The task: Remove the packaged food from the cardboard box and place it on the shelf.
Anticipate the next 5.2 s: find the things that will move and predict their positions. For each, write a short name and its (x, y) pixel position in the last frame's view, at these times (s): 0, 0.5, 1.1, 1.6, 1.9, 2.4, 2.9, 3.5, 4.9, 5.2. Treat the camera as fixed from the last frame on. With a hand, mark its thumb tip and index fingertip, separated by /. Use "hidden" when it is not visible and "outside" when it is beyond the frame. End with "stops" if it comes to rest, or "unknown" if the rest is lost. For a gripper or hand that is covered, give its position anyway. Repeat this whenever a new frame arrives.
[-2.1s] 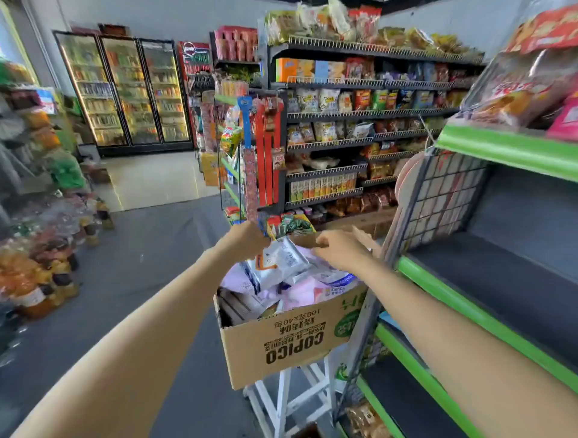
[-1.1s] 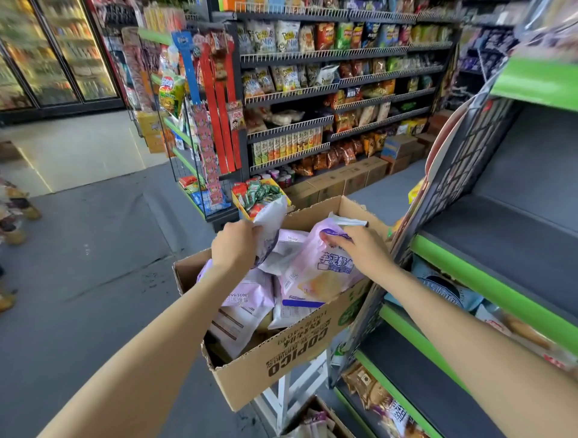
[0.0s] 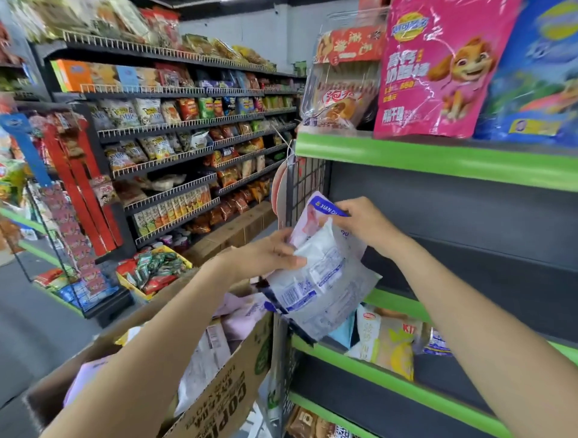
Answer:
purple and white taro bread packet: (318, 219) (364, 198) (353, 195) (344, 198) stops
white toast packet with dark edge: (321, 282) (356, 240) (337, 223) (334, 226) (338, 225) (371, 210) (381, 218) (393, 209) (385, 213) (385, 213)
left hand: (308, 260)/(311, 268) (339, 226)/(346, 234) (325, 210)/(331, 216) (321, 211)/(329, 218) (323, 213)/(330, 218) (344, 198)/(352, 212) (382, 214)/(363, 199) (385, 206)/(352, 194) (333, 224)/(339, 221) (244, 275)/(248, 276)
right hand: (322, 219)/(334, 228) (382, 216)/(373, 224) (365, 184)/(364, 183) (356, 191)/(360, 191) (360, 190)/(375, 185) (387, 200)/(382, 204) (397, 211)/(398, 204) (405, 209)/(408, 209) (351, 225)/(344, 219) (272, 262)/(263, 262)

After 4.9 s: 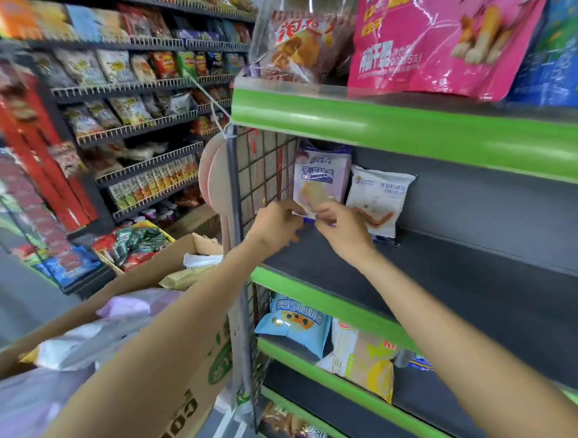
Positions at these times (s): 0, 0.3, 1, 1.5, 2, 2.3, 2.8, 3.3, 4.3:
white and yellow toast packet: (86, 346) (86, 346) (85, 318) (26, 339) (149, 342) (242, 316) (350, 243) (371, 237) (355, 244)
purple mousse bread packet: (137, 304) (137, 304) (162, 304) (140, 252) (182, 235) (273, 216) (410, 215) (435, 212) (438, 214)
left hand: (295, 221)/(304, 217) (171, 287)/(178, 288) (63, 316)/(47, 305) (16, 272)/(10, 297) (142, 276)/(132, 291) (238, 251)/(242, 256) (357, 190)/(344, 210) (373, 183)/(372, 194) (360, 189)/(352, 193)
right hand: (318, 222)/(312, 213) (203, 274)/(193, 273) (153, 303)/(149, 302) (117, 221)/(111, 234) (139, 198)/(141, 211) (299, 208)/(325, 192) (423, 203)/(425, 211) (458, 198)/(472, 197) (399, 229)/(397, 221)

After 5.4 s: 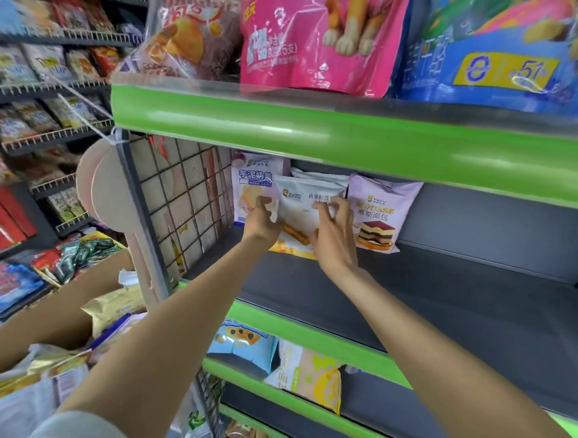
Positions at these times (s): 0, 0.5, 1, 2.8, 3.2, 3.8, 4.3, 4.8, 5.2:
white and yellow toast packet: (48, 427) (48, 427) (53, 426) (193, 294) (236, 240) (300, 211) (311, 231) (315, 231) (294, 245)
purple mousse bread packet: outside outside outside outside (100, 328) (211, 273) (218, 259) (236, 258) (341, 243)
left hand: (279, 222)/(270, 201) (98, 314)/(106, 320) (8, 418)/outside outside/(62, 288) (172, 255)/(179, 253) (251, 223)/(248, 229) (218, 210)/(244, 226) (215, 214)/(246, 222) (318, 200)/(304, 206)
right hand: (319, 233)/(316, 205) (99, 301)/(90, 299) (30, 407)/(71, 346) (173, 277)/(129, 287) (260, 224)/(214, 246) (308, 227)/(322, 210) (324, 217)/(331, 216) (283, 219)/(282, 205) (354, 217)/(354, 210)

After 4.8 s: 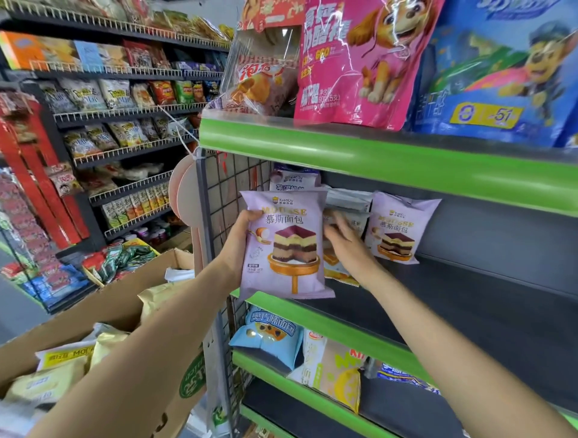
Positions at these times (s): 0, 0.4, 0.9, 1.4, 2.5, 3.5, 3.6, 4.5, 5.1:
purple mousse bread packet: (285, 244) (361, 239) (407, 241) (395, 243) hidden hidden (415, 242) stops
purple taro sandwich packet: hidden hidden hidden hidden (178, 326) (114, 314) (108, 310) (170, 271) (269, 217)
yellow mousse bread packet: hidden hidden hidden hidden (104, 369) (26, 356) (16, 361) (97, 353) (205, 284)
left hand: (264, 215)/(287, 223) (347, 208)/(334, 214) (395, 244)/(392, 193) (377, 247)/(383, 197) (93, 384)/(79, 351) (40, 307)/(43, 307) (33, 303)/(57, 300) (131, 238)/(114, 262) (204, 187)/(209, 212)
right hand: (318, 222)/(316, 213) (377, 223)/(377, 218) (429, 235)/(435, 225) (412, 236)/(437, 202) (163, 340)/(168, 330) (112, 281)/(108, 281) (99, 281)/(94, 262) (169, 264)/(187, 240) (282, 195)/(290, 199)

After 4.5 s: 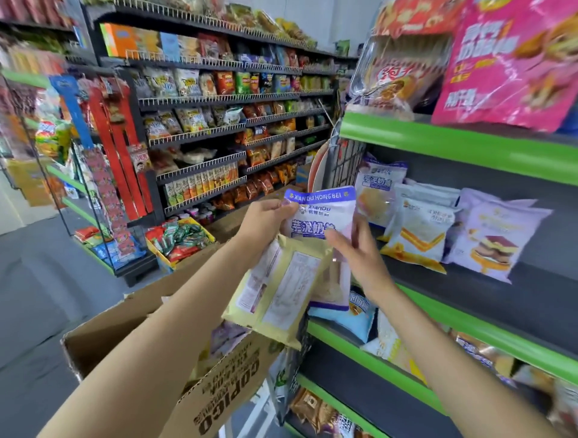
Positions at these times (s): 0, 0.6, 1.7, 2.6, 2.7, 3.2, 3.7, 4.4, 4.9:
purple taro sandwich packet: (323, 235) (374, 203) (374, 200) (379, 190) stops
yellow mousse bread packet: (278, 289) (342, 249) (351, 244) (397, 218) (415, 217) (422, 219) (550, 253) outside outside
left hand: (297, 205)/(292, 222) (345, 170)/(343, 191) (361, 177)/(355, 194) (396, 164)/(399, 178) (399, 196)/(393, 203) (414, 226)/(407, 212) (540, 246)/(514, 240) (555, 248)/(535, 231) (554, 253)/(556, 252)
right hand: (328, 228)/(334, 212) (388, 184)/(397, 188) (377, 191)/(370, 172) (390, 211)/(389, 194) (430, 200)/(405, 198) (432, 218)/(435, 213) (575, 254)/(567, 248) outside (572, 255)/(567, 239)

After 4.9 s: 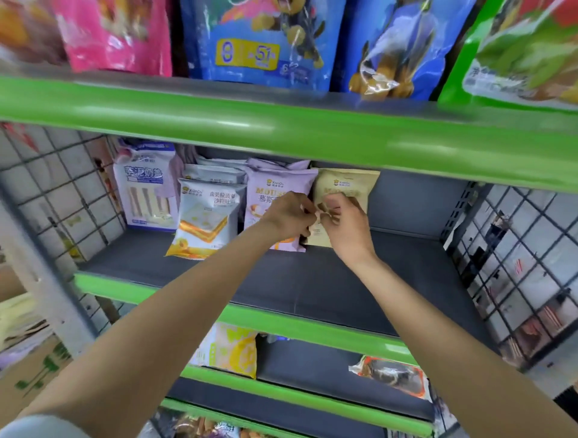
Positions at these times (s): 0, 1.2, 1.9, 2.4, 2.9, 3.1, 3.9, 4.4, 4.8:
yellow mousse bread packet: (26, 318) (26, 318) outside outside outside (170, 294) (354, 230) (465, 228) (465, 228)
yellow mousse bread packet: hidden outside outside outside outside (103, 376) (296, 265) (316, 262) (343, 238)
left hand: (309, 217)/(314, 216) outside outside outside outside (129, 296)/(107, 307) (307, 191)/(303, 189) (347, 192)/(333, 192) (331, 251)/(304, 208)
right hand: (325, 216)/(322, 199) outside outside outside (9, 306)/(51, 252) (183, 276)/(186, 263) (337, 209)/(362, 196) (311, 251)/(325, 203) (351, 249)/(376, 201)

